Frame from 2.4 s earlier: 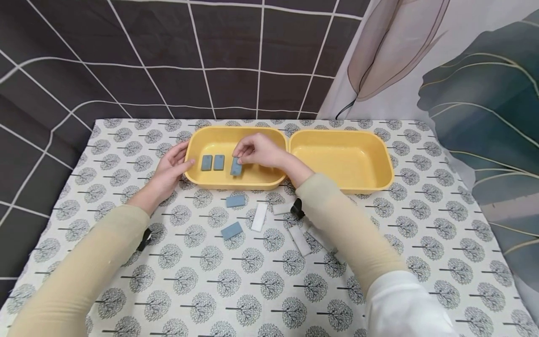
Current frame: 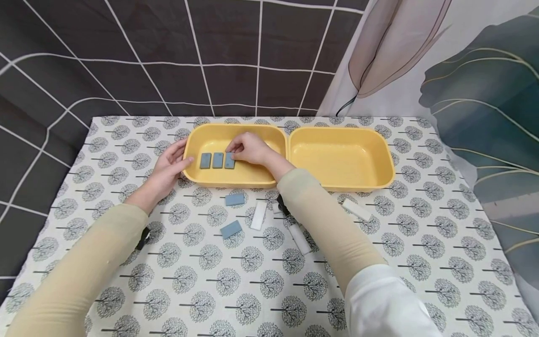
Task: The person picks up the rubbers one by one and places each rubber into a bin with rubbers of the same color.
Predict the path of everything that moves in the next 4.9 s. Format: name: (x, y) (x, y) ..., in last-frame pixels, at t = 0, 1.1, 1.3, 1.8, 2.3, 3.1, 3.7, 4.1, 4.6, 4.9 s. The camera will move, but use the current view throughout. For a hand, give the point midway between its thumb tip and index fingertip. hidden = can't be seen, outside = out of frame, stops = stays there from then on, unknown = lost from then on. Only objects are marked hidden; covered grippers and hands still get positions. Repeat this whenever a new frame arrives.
right hand: (231, 154) (232, 154) (232, 153) (233, 142) (236, 144) (221, 180) (221, 201) (225, 217) (231, 224) (233, 224)

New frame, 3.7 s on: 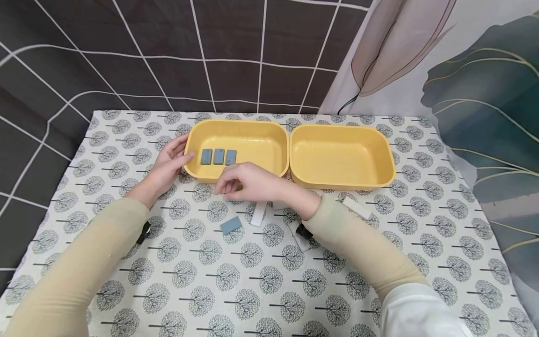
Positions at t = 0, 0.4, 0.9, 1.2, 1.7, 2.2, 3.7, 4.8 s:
right hand: (222, 198) (226, 214) (231, 220) (233, 221) (235, 222) stops

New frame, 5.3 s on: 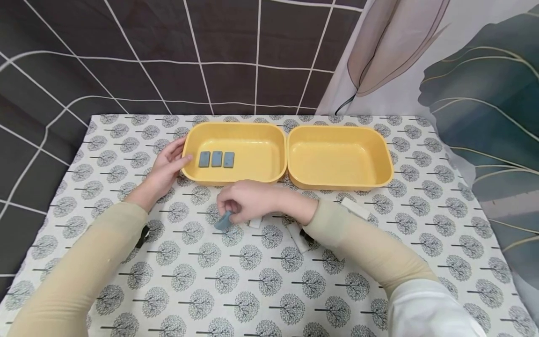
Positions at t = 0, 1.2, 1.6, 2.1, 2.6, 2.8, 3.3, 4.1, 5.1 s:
blue rubber: (223, 221) (229, 179) (238, 165) (246, 163) (246, 162) stops
right hand: (231, 219) (231, 174) (240, 161) (246, 157) stops

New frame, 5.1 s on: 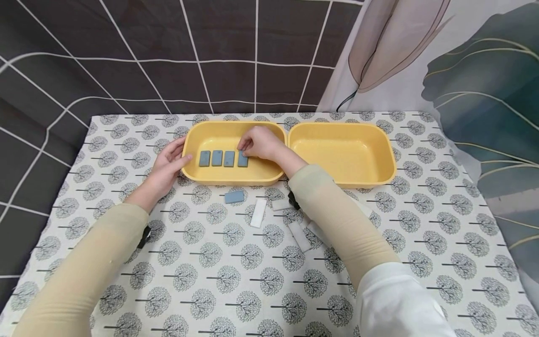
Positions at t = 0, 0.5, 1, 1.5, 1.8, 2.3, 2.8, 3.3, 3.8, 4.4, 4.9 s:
right hand: (244, 152) (243, 150) (241, 146) (244, 148) (244, 155) (247, 178) (250, 198) (247, 204) (240, 205) (234, 203) (235, 204)

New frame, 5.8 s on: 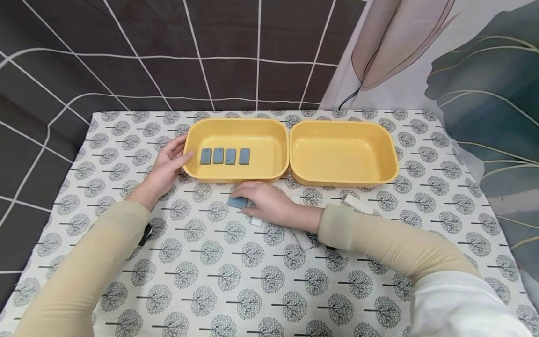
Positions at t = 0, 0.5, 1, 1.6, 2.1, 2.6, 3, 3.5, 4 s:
blue rubber: (237, 202) (238, 203) (237, 208) (237, 210) (236, 208) (240, 193) (245, 174) (255, 149) hidden
right hand: (238, 205) (239, 205) (240, 209) (242, 211) (238, 207) (241, 191) (249, 166) (259, 142) unknown

